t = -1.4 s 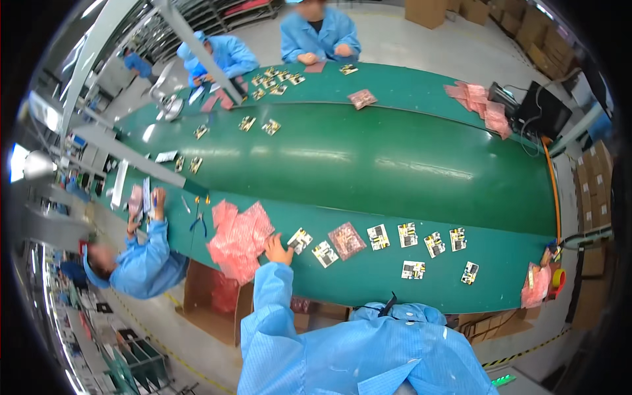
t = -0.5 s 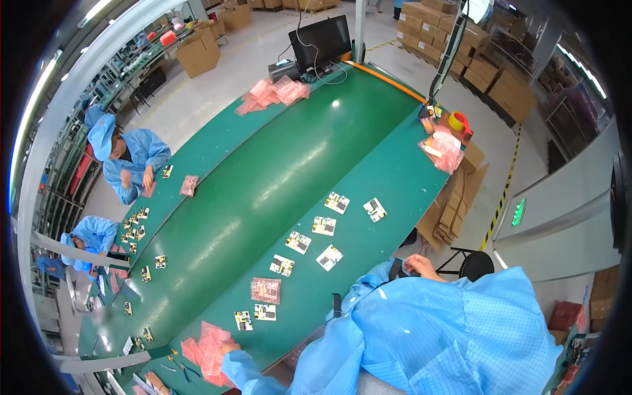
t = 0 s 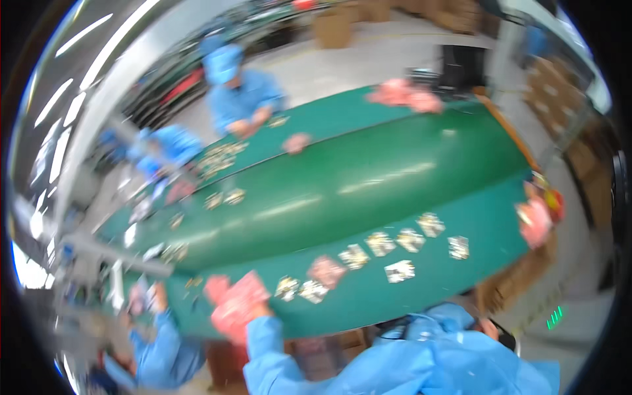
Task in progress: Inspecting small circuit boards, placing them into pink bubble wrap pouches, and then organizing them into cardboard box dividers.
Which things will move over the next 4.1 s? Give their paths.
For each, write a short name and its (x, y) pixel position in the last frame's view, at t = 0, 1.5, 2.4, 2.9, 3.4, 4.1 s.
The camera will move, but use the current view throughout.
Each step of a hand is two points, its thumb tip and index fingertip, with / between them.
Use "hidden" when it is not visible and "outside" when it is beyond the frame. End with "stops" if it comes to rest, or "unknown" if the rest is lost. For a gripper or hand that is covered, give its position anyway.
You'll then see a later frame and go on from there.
pink bubble wrap pouch: (247, 293) (359, 306) (369, 307) stops
small circuit board: (458, 247) (446, 243) (421, 273) (426, 272) stops
left hand: (254, 324)/(250, 319) (363, 322)/(356, 306) (347, 309)/(337, 304) (383, 366)/(380, 356) (373, 351)/(378, 343) (378, 360)/(375, 351)
right hand: (480, 317)/(478, 322) (440, 253)/(454, 239) (426, 282)/(430, 262) (454, 318)/(448, 311) (441, 315)/(436, 313) (425, 320)/(417, 320)

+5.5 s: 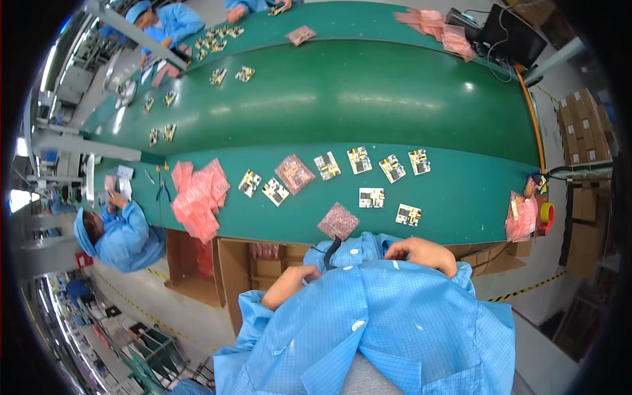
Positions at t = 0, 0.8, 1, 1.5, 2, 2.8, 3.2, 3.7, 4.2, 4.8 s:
pink bubble wrap pouch: (338, 222) (328, 216) (322, 211) (323, 216) (320, 222) (320, 218) (320, 222) (326, 221) (327, 216) (328, 207)
small circuit board: (408, 215) (403, 214) (391, 218) (368, 222) (357, 216) (344, 216) (342, 216) (343, 219) (344, 218) (343, 207)
left hand: (319, 287)/(320, 281) (335, 229)/(334, 213) (332, 227)/(332, 215) (332, 231)/(334, 220) (329, 230)/(329, 224) (326, 219)/(325, 218) (325, 220)/(324, 219) (325, 216)/(325, 215) (331, 216)/(330, 215) (333, 205)/(332, 204)
right hand: (392, 266)/(388, 257) (403, 228)/(414, 209) (391, 231)/(400, 216) (371, 233)/(371, 216) (362, 226)/(365, 211) (353, 224)/(354, 210) (355, 224)/(353, 206) (352, 226)/(352, 213) (351, 223)/(354, 213) (350, 214)/(354, 200)

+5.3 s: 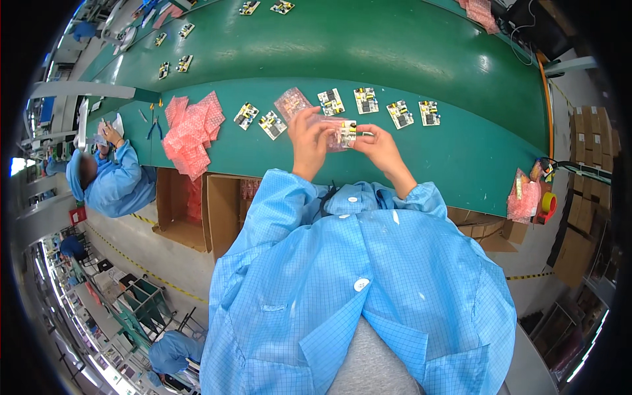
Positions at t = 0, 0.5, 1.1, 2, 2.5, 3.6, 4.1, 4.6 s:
pink bubble wrap pouch: (327, 133) (313, 126) (302, 153) (309, 156) (311, 145) (302, 145) stops
pink bubble wrap pouch: hidden hidden hidden hidden hidden hidden (221, 117) (272, 115)
small circuit board: (342, 133) (332, 127) (321, 146) (314, 157) (313, 144) (302, 145) stops
small circuit board: (331, 102) (331, 102) (331, 102) (331, 102) (331, 102) (329, 104) (327, 112) (337, 136)
left hand: (332, 131)/(330, 128) (286, 110)/(285, 90) (309, 142)/(321, 130) (317, 152)/(321, 138) (309, 146)/(314, 139) (252, 139)/(241, 130) (230, 128)/(226, 123) (276, 133)/(273, 130)
right hand: (352, 145)/(356, 131) (352, 141)/(350, 125) (344, 156)/(339, 138) (338, 161)/(331, 143) (333, 157)/(331, 136) (328, 116)/(344, 98) (328, 125)/(343, 107) (337, 154)/(349, 130)

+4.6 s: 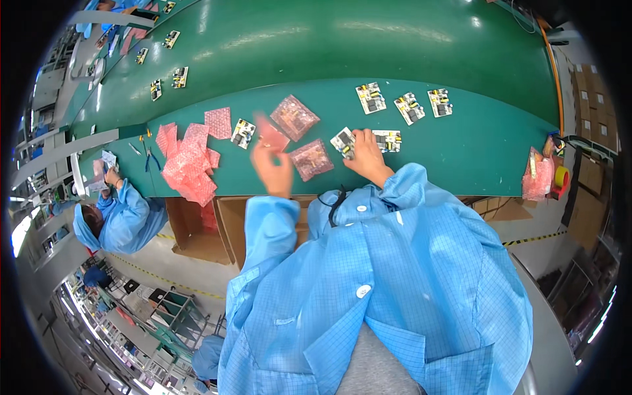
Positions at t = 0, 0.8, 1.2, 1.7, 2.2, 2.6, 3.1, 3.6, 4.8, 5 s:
pink bubble wrap pouch: (311, 159) (311, 159) (311, 159) (311, 159) (311, 159) (311, 159) (311, 159) (311, 159) (289, 116) (292, 111)
pink bubble wrap pouch: (271, 134) (363, 145) (357, 152) (352, 144) (348, 147) (348, 147) (356, 143) (362, 144) (333, 107) (324, 105)
small circuit board: (311, 159) (311, 159) (311, 159) (311, 159) (311, 159) (311, 159) (311, 159) (311, 159) (289, 116) (292, 111)
small circuit board: (345, 142) (401, 152) (401, 158) (398, 157) (386, 140) (376, 150) (370, 145) (364, 144) (333, 107) (324, 105)
left hand: (279, 153)/(276, 150) (365, 160)/(362, 146) (364, 154)/(366, 143) (362, 158)/(361, 149) (358, 153)/(357, 149) (356, 153)/(355, 150) (362, 155)/(362, 152) (363, 140)/(356, 129) (306, 112)/(293, 112) (301, 109)/(281, 113)
right hand: (348, 159)/(356, 132) (395, 169)/(408, 147) (402, 172)/(409, 152) (402, 168)/(407, 157) (392, 155)/(401, 141) (384, 162)/(388, 145) (376, 153)/(381, 141) (374, 150)/(373, 137) (335, 104)/(342, 87) (325, 98)/(333, 80)

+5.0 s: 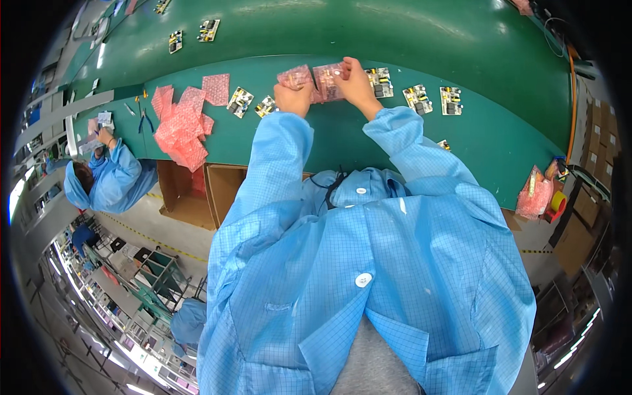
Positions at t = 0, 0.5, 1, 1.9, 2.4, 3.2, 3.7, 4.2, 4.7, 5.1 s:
pink bubble wrap pouch: (216, 89) (216, 89) (218, 87) (323, 131) (336, 138) (334, 137) (337, 137) (342, 139) (338, 136) (343, 140)
small circuit board: (379, 82) (377, 81) (372, 113) (379, 143) (382, 148) (379, 141) (374, 141) (366, 130) stops
left hand: (307, 83)/(286, 83) (306, 81)/(279, 75) (224, 88)/(219, 84) (321, 143)/(325, 149) (334, 140)/(337, 126) (340, 136)/(322, 112) (345, 140)/(344, 135) (342, 140)/(342, 137) (342, 139)/(343, 137) (345, 143)/(347, 142)
right hand: (334, 75)/(346, 58) (369, 92)/(398, 73) (365, 125)/(389, 96) (388, 139)/(391, 136) (392, 152)/(394, 149) (390, 151)/(391, 145) (383, 152)/(384, 144) (376, 143)/(378, 134) stops

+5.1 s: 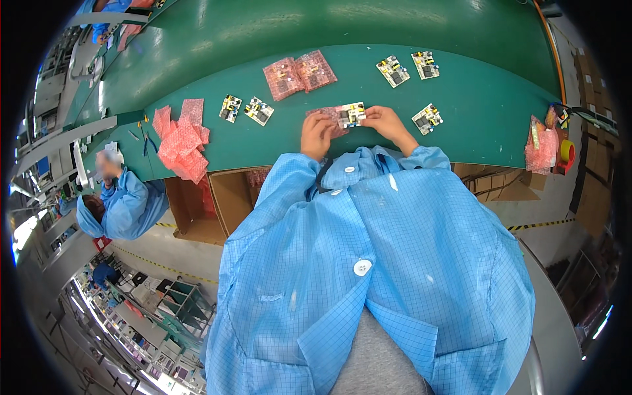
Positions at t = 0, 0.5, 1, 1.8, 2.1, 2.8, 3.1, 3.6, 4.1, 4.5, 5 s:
pink bubble wrap pouch: (327, 122) (335, 123) (337, 110) (335, 116) (326, 117) (328, 105) (321, 78) (311, 67) stops
pink bubble wrap pouch: (193, 112) (193, 112) (193, 112) (193, 112) (193, 112) (193, 112) (193, 112) (193, 112) (170, 126) (196, 111) (321, 129)
small circuit board: (350, 116) (344, 120) (349, 111) (338, 116) (329, 116) (328, 105) (321, 78) (311, 66) stops
small circuit board: (393, 71) (393, 71) (393, 71) (393, 71) (393, 71) (393, 71) (393, 71) (393, 71) (374, 66) (382, 81) (373, 108)
left hand: (331, 128)/(332, 125) (334, 122)/(336, 118) (337, 119)/(336, 114) (332, 111)/(321, 103) (331, 113)/(317, 106) (323, 104)/(319, 101) (298, 92)/(282, 93) (302, 80)/(274, 77) (173, 125)/(164, 122) (204, 113)/(202, 113) (332, 148)/(328, 130)
right hand: (360, 122)/(362, 117) (353, 127)/(354, 122) (355, 116)/(360, 115) (353, 121)/(352, 114) (345, 119)/(346, 111) (341, 100)/(342, 97) (322, 76)/(321, 70) (316, 76)/(325, 71) (368, 87)/(389, 61) (374, 93)/(396, 68) (371, 105)/(386, 101)

